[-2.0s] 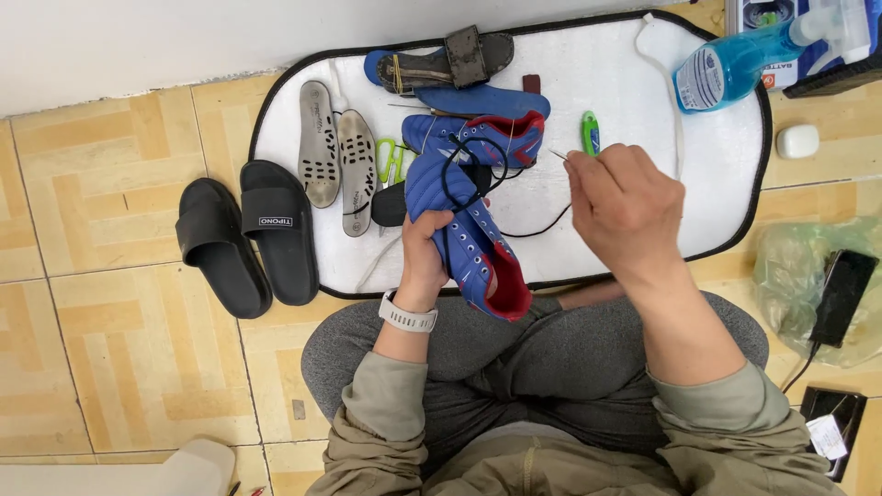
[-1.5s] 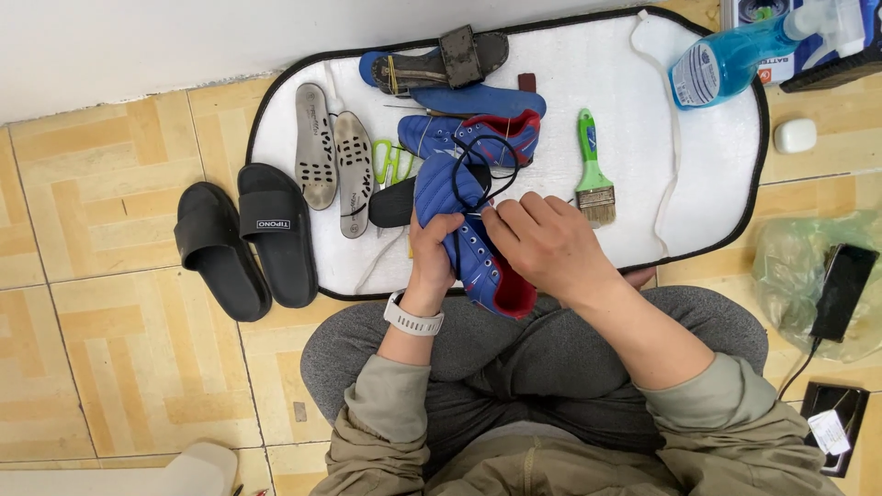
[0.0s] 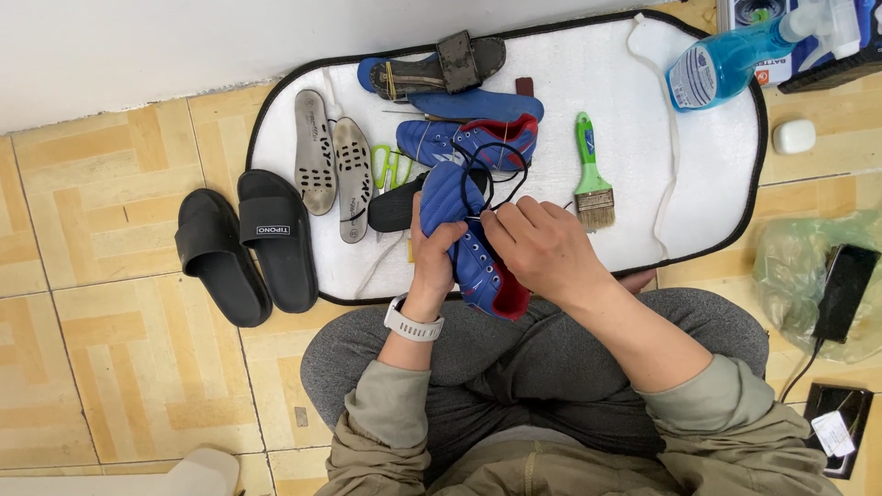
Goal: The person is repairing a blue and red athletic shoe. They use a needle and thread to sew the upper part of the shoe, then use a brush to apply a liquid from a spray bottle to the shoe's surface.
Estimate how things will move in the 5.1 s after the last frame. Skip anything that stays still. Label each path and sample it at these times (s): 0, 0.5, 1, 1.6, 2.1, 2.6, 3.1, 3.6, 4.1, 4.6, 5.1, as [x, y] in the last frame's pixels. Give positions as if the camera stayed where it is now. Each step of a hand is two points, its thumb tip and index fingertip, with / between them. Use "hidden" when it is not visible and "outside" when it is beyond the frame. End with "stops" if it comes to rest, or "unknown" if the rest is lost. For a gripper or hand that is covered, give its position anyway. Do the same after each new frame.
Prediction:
metal tweezers: [477, 219] [510, 195] [476, 220] [511, 196] [473, 219] [518, 195] [475, 220] [502, 198] [474, 218] [500, 195] [480, 219]
black shoelace: [493, 176] [493, 182] [488, 179] [487, 183] [483, 181] [472, 182] [482, 183] [485, 183] [484, 182] [484, 179] [473, 188]
left hand: [465, 222]/[451, 196] [466, 223]/[448, 195] [468, 224]/[450, 198] [460, 222]/[445, 194] [467, 221]/[449, 199] [454, 218]/[437, 184] [465, 224]/[449, 197] stops
right hand: [493, 221]/[489, 216] [531, 189]/[529, 200] [496, 220]/[487, 216] [530, 189]/[528, 200] [490, 224]/[483, 217] [534, 193]/[530, 197] [490, 225]/[486, 218] [526, 194]/[519, 203] [492, 221]/[487, 219] [517, 194]/[514, 200] [496, 218]/[491, 218]

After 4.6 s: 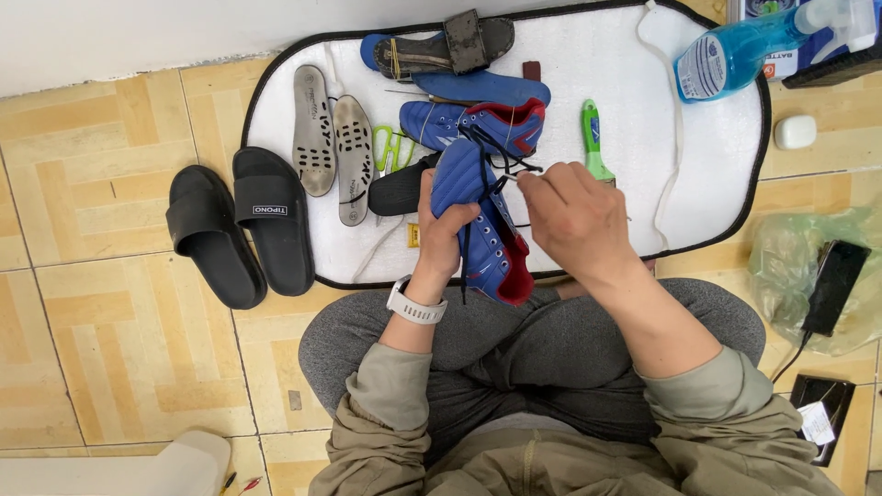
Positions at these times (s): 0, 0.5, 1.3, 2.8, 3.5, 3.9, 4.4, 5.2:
blue and red athletic shoe: [477, 223] [473, 223] [462, 223] [471, 219] [457, 211] [464, 216] stops
metal tweezers: [513, 178] [491, 201] [574, 142] [503, 200] [526, 200] [489, 209] [498, 204] [490, 210]
black shoelace: [496, 161] [486, 170] [477, 168] [489, 174] [460, 164] [484, 168] stops
left hand: [477, 204]/[459, 180] [472, 206]/[454, 182] [456, 204]/[442, 175] [476, 214]/[445, 186] [454, 204]/[425, 181] [472, 211]/[440, 192] stops
right hand: [529, 178]/[527, 183] [508, 201]/[503, 201] [589, 145]/[585, 152] [504, 209]/[505, 206] [533, 206]/[532, 196] [505, 209]/[502, 204] [516, 206]/[512, 207] [512, 207]/[506, 208]

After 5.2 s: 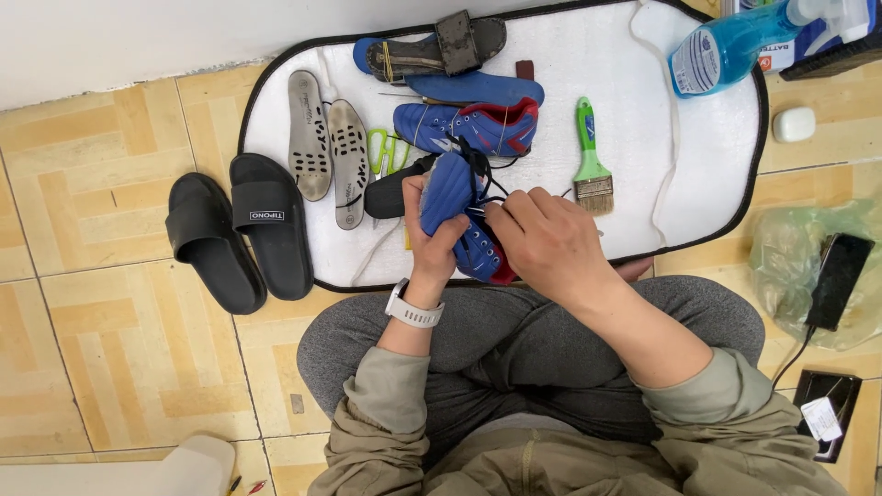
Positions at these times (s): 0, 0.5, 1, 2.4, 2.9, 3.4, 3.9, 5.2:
metal tweezers: [480, 212] [487, 204] [500, 210] [488, 211] [498, 209] [499, 222] [488, 229] [527, 205]
left hand: [462, 215]/[438, 192] [465, 213]/[440, 187] [469, 209]/[442, 178] [461, 210]/[445, 179] [451, 212]/[438, 181] [441, 211]/[431, 163] [448, 220]/[440, 187] [433, 201]/[433, 161]
right hand: [500, 209]/[495, 209] [508, 202]/[502, 205] [515, 200]/[510, 206] [508, 210]/[505, 219] [520, 212]/[512, 218] [510, 219]/[507, 217] [499, 228]/[501, 230] [523, 207]/[519, 199]

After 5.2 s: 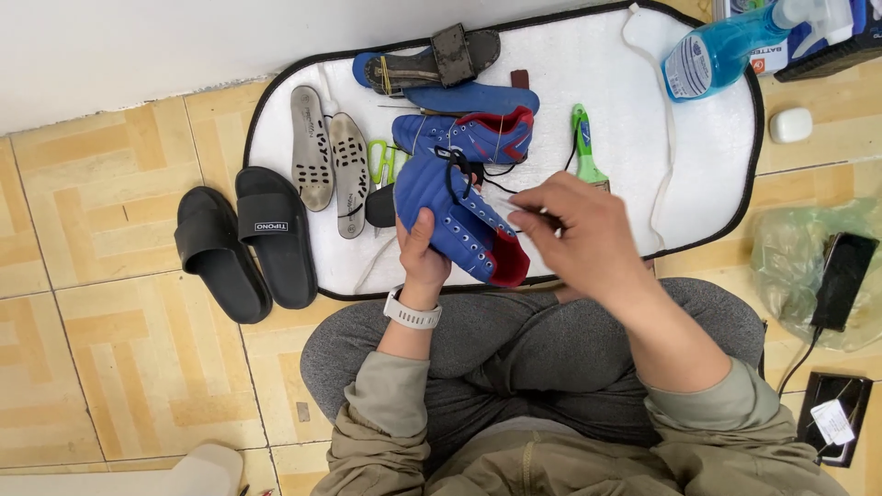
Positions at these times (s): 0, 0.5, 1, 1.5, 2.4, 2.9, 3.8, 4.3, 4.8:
blue and red athletic shoe: [456, 220] [469, 226] [467, 224] [461, 228] [489, 213] [516, 215] [463, 163] [448, 161] [440, 159]
metal tweezers: [517, 209] [488, 194] [481, 199] [505, 192] [524, 194] [520, 206] [507, 213] [501, 210] [500, 205]
black shoelace: [464, 176] [472, 165] [473, 164] [474, 185] [465, 176] [504, 228] [494, 223] [484, 219] [485, 214]
left hand: [426, 207]/[426, 169] [463, 232]/[446, 192] [459, 228]/[442, 189] [424, 211]/[428, 175] [410, 211]/[429, 157] [497, 224]/[489, 178] [482, 218]/[431, 160] [476, 212]/[414, 158] [477, 211]/[408, 164]
right hand: [512, 211]/[509, 204] [484, 200]/[487, 193] [479, 206]/[483, 198] [502, 201]/[505, 193] [533, 192]/[534, 191] [523, 192]/[523, 195] [515, 215]/[516, 210] [526, 209]/[509, 207] [519, 206]/[505, 200]

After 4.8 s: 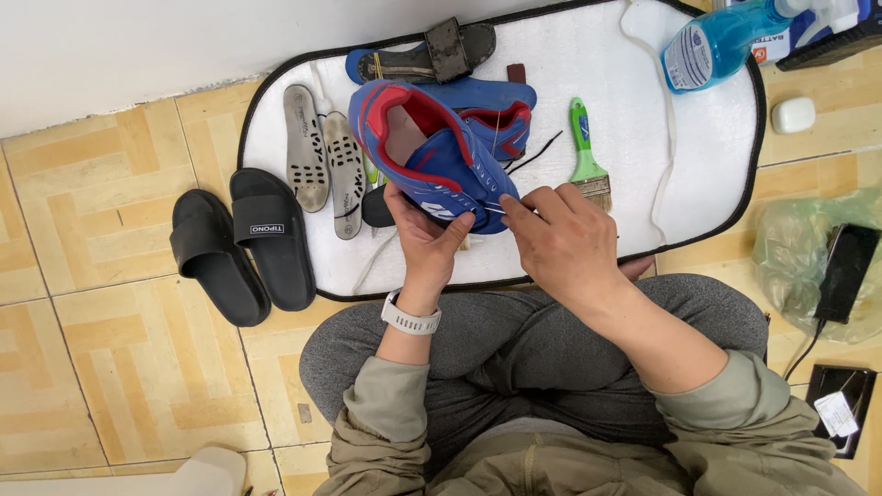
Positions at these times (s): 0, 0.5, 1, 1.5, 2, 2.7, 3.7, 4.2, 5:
blue and red athletic shoe: [436, 161] [436, 161] [444, 169] [463, 174] [467, 169] [429, 176] [443, 186] [451, 190] [436, 187]
black shoelace: [482, 218] [486, 217] [488, 217] [524, 161] [528, 157] [488, 212] [488, 222] [491, 215] [482, 195]
left hand: [474, 213]/[403, 167] [477, 213]/[403, 168] [480, 214]/[365, 165] [482, 212]/[413, 174] [494, 218]/[488, 194] [470, 197]/[457, 204] [479, 211]/[474, 213] [484, 215]/[482, 219] [469, 204]/[466, 205]
right hand: [516, 208]/[502, 203] [517, 208]/[505, 202] [527, 207]/[506, 201] [512, 199]/[515, 202] [523, 197]/[519, 201] [508, 195]/[503, 194] [524, 194]/[505, 205] [532, 184]/[508, 197] [515, 200]/[509, 193]

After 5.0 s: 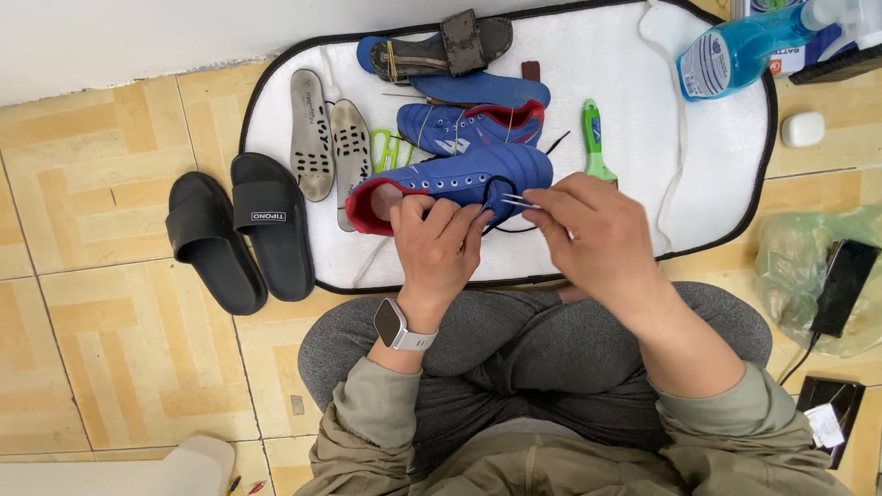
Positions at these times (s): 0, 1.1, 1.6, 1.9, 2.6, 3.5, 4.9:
blue and red athletic shoe: [452, 186] [453, 184] [458, 184] [448, 183] [459, 183] [458, 174] [465, 207]
metal tweezers: [521, 201] [506, 200] [522, 181] [527, 192] [506, 200] [540, 180] [546, 185]
black shoelace: [499, 197] [500, 211] [515, 188] [500, 189] [506, 197] [507, 188] [487, 269]
left hand: [484, 206]/[482, 206] [485, 208]/[489, 207] [490, 206]/[493, 211] [479, 198]/[477, 202] [489, 206]/[491, 208] [462, 187]/[456, 188] [477, 230]/[462, 218]
right hand: [532, 203]/[527, 196] [521, 194]/[515, 205] [526, 176]/[530, 180] [532, 195]/[534, 187] [515, 198]/[516, 204] [542, 181]/[542, 179] [552, 182]/[553, 180]

